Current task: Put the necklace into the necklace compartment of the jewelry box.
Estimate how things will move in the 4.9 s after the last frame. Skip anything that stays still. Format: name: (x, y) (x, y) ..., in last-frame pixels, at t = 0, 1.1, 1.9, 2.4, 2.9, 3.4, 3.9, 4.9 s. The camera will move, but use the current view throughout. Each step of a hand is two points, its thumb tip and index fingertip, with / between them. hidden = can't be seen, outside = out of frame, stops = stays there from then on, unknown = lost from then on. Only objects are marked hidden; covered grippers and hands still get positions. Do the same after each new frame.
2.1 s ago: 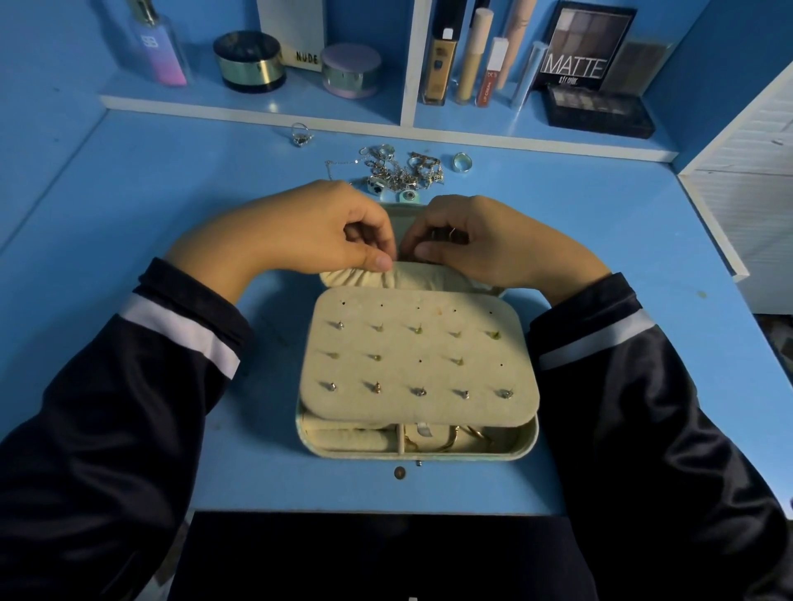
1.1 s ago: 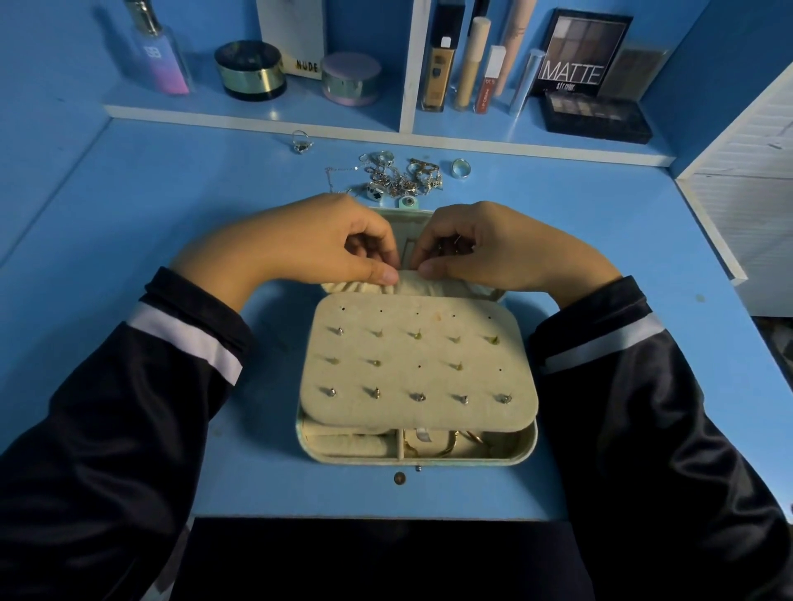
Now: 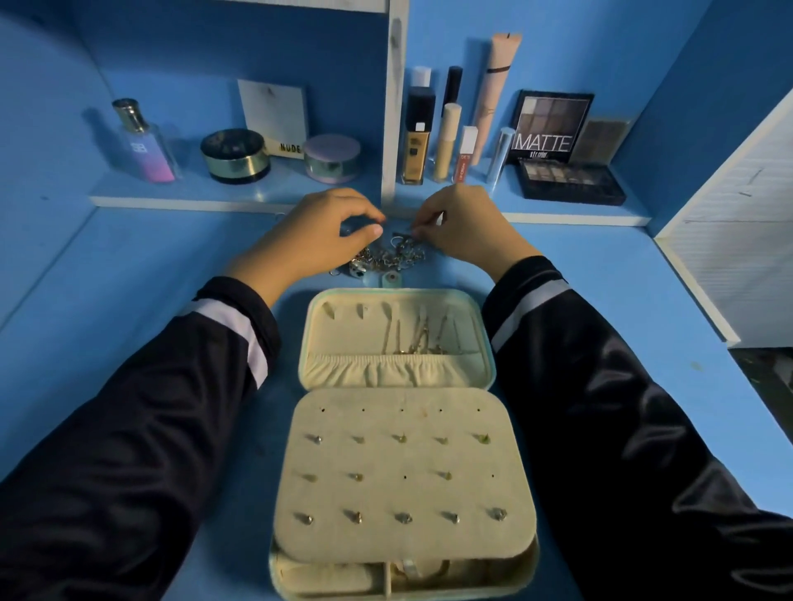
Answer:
thick link chain necklace: (404, 243) (405, 207) (402, 229) (355, 296) (381, 358) (368, 343) stops
left hand: (376, 226)/(382, 220) (395, 194)/(390, 183) (386, 182)/(385, 171) (362, 222)/(369, 206) (341, 299)/(343, 285) (343, 299)/(345, 299) (346, 301)/(351, 294) (344, 300)/(352, 298)
right hand: (420, 228)/(416, 228) (414, 171)/(407, 175) (415, 184)/(410, 177) (364, 274)/(367, 259) (387, 313)/(397, 304) (398, 301)/(389, 296) (393, 297)/(380, 296) (387, 311)/(372, 310)

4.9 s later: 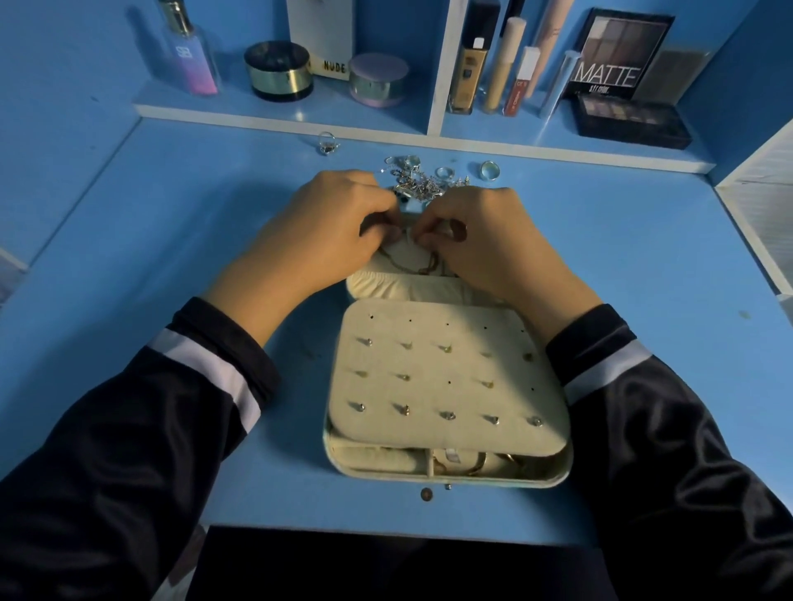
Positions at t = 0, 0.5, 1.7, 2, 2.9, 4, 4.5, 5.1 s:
long thin silver necklace: hidden (377, 173) (377, 173) (377, 173) (377, 173) (377, 173) (396, 157) (392, 124)
left hand: (390, 223)/(397, 222) (399, 239)/(395, 238) (394, 264)/(403, 267) (401, 266)/(398, 271) (396, 275)/(401, 274) (374, 166)/(371, 165) (365, 168)/(367, 172) (366, 107)/(368, 118)
right hand: (432, 237)/(416, 235) (432, 248)/(418, 246) (432, 259)/(420, 259) (428, 263)/(413, 268) (422, 267)/(405, 271) (419, 165)/(406, 157) (426, 157)/(418, 152) (406, 152)/(406, 149)

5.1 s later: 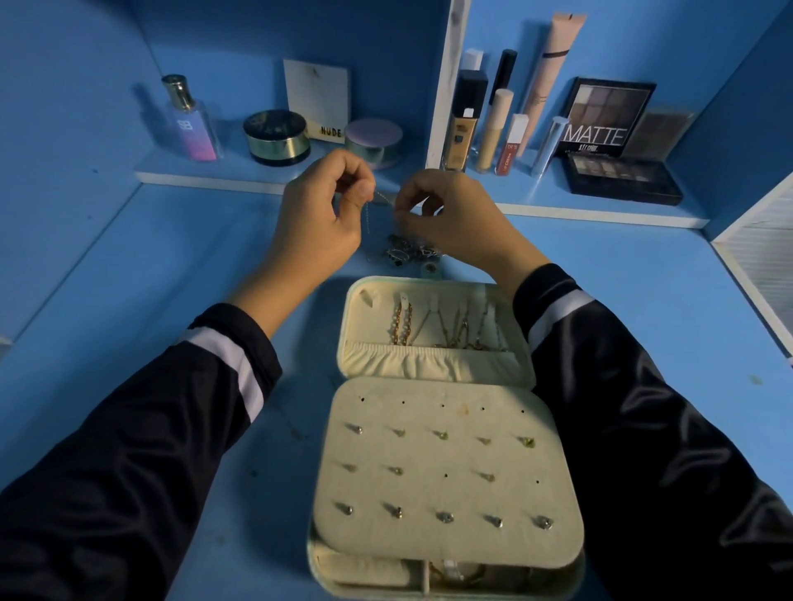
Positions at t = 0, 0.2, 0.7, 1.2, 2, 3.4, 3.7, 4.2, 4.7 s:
long thin silver necklace: (383, 200) (380, 185) (395, 153) (405, 122) (454, 26) (403, 116) (338, 225) (339, 258) (431, 253)
left hand: (359, 178)/(361, 186) (343, 168)/(348, 172) (351, 175)/(355, 173) (355, 170)/(359, 165) (384, 82)/(389, 73) (345, 104)/(351, 97) (322, 136)/(333, 129) (326, 161)/(334, 158) (381, 238)/(388, 228)
right hand: (400, 216)/(399, 214) (410, 202)/(412, 198) (431, 141)/(435, 141) (444, 102)/(450, 103) outside (446, 156)/(446, 160) (415, 225)/(408, 220) (420, 281)/(407, 277) (434, 230)/(438, 230)

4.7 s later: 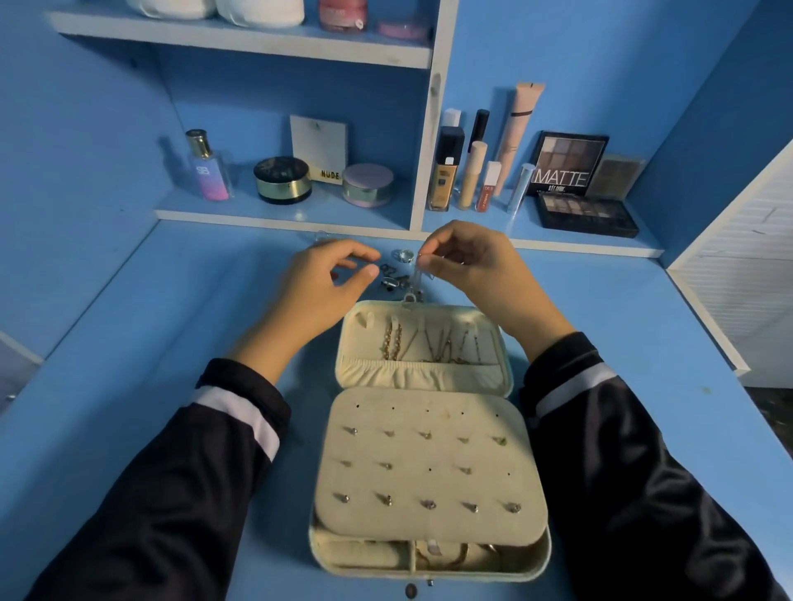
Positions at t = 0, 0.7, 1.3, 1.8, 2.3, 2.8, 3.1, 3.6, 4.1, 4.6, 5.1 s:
long thin silver necklace: (415, 280) (413, 263) (409, 259) (386, 253) (380, 258) (391, 230) (386, 216) (387, 203) (410, 208) (427, 305) (406, 334)
left hand: (374, 267)/(380, 259) (412, 274)/(412, 271) (384, 255)/(400, 256) (356, 246)/(369, 249) (351, 222)/(358, 228) (365, 214)/(369, 209) (336, 201)/(340, 189) (318, 200)/(321, 188) (356, 232)/(362, 218) (385, 349)/(391, 340) (384, 316)/(382, 301)
right hand: (419, 261)/(422, 260) (422, 245)/(426, 242) (430, 252)/(442, 250) (444, 245)/(452, 244) (447, 250)/(442, 243) (407, 257)/(409, 253) (430, 253)/(433, 249) (451, 193)/(461, 193) (459, 152)/(461, 151) (428, 264)/(434, 261) (401, 300)/(404, 294)

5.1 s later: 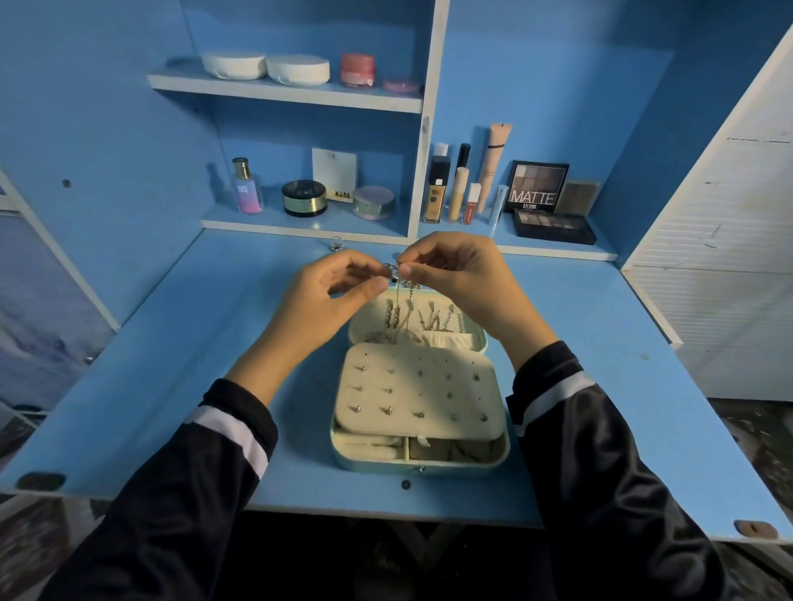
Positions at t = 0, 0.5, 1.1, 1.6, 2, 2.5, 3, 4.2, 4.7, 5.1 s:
long thin silver necklace: (403, 295) (399, 302) (376, 332) (376, 333) (375, 332) (376, 335) (377, 337) (375, 334) (381, 335) (377, 300)
left hand: (387, 281)/(386, 272) (394, 275)/(393, 265) (360, 279)/(360, 275) (377, 287)/(371, 277) (388, 289)/(381, 278) (366, 295)/(368, 292) (360, 284)/(371, 284) (381, 323)/(385, 315) (383, 330)/(384, 322) (371, 292)/(372, 289)
right hand: (399, 269)/(401, 265) (394, 271)/(394, 264) (396, 294)/(395, 284) (388, 280)/(388, 281) (385, 277)/(384, 276) (393, 300)/(387, 294) (391, 289)/(385, 289) (405, 315)/(396, 311) (410, 330)/(404, 329) (386, 296)/(387, 289)

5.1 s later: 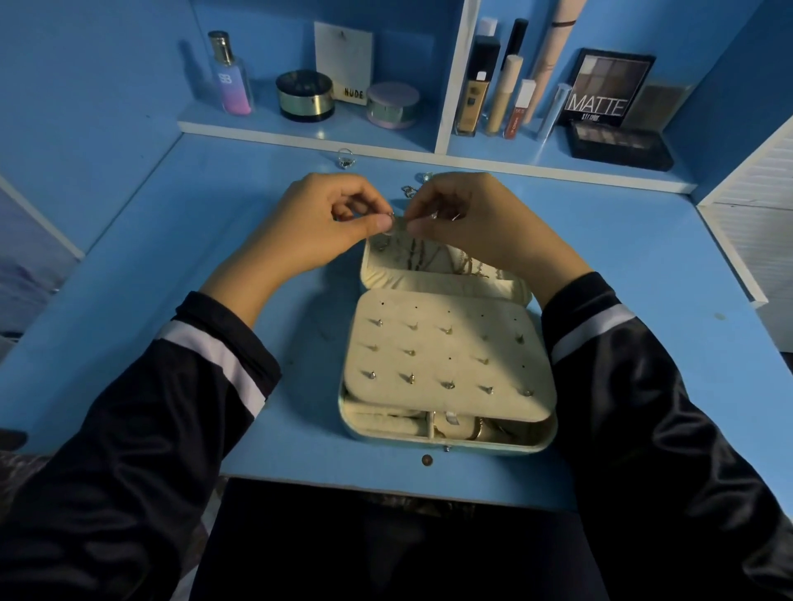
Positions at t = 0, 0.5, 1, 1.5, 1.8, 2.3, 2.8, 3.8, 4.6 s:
long thin silver necklace: (396, 234) (395, 237) (387, 254) (382, 250) (384, 252) stops
left hand: (390, 224)/(391, 219) (391, 224)/(391, 216) (374, 229)/(385, 211) (368, 231)/(389, 211) (364, 235)/(382, 215) (366, 235)/(386, 211) (375, 236)/(382, 242) (375, 248)/(374, 260) (374, 250)/(378, 264)
right hand: (408, 229)/(410, 220) (398, 230)/(402, 220) (396, 250)/(392, 247) (402, 261)/(385, 263) (410, 252)/(394, 256) (404, 247)/(380, 244) (434, 236)/(416, 237) (407, 261)/(393, 265) (411, 259)/(393, 266)

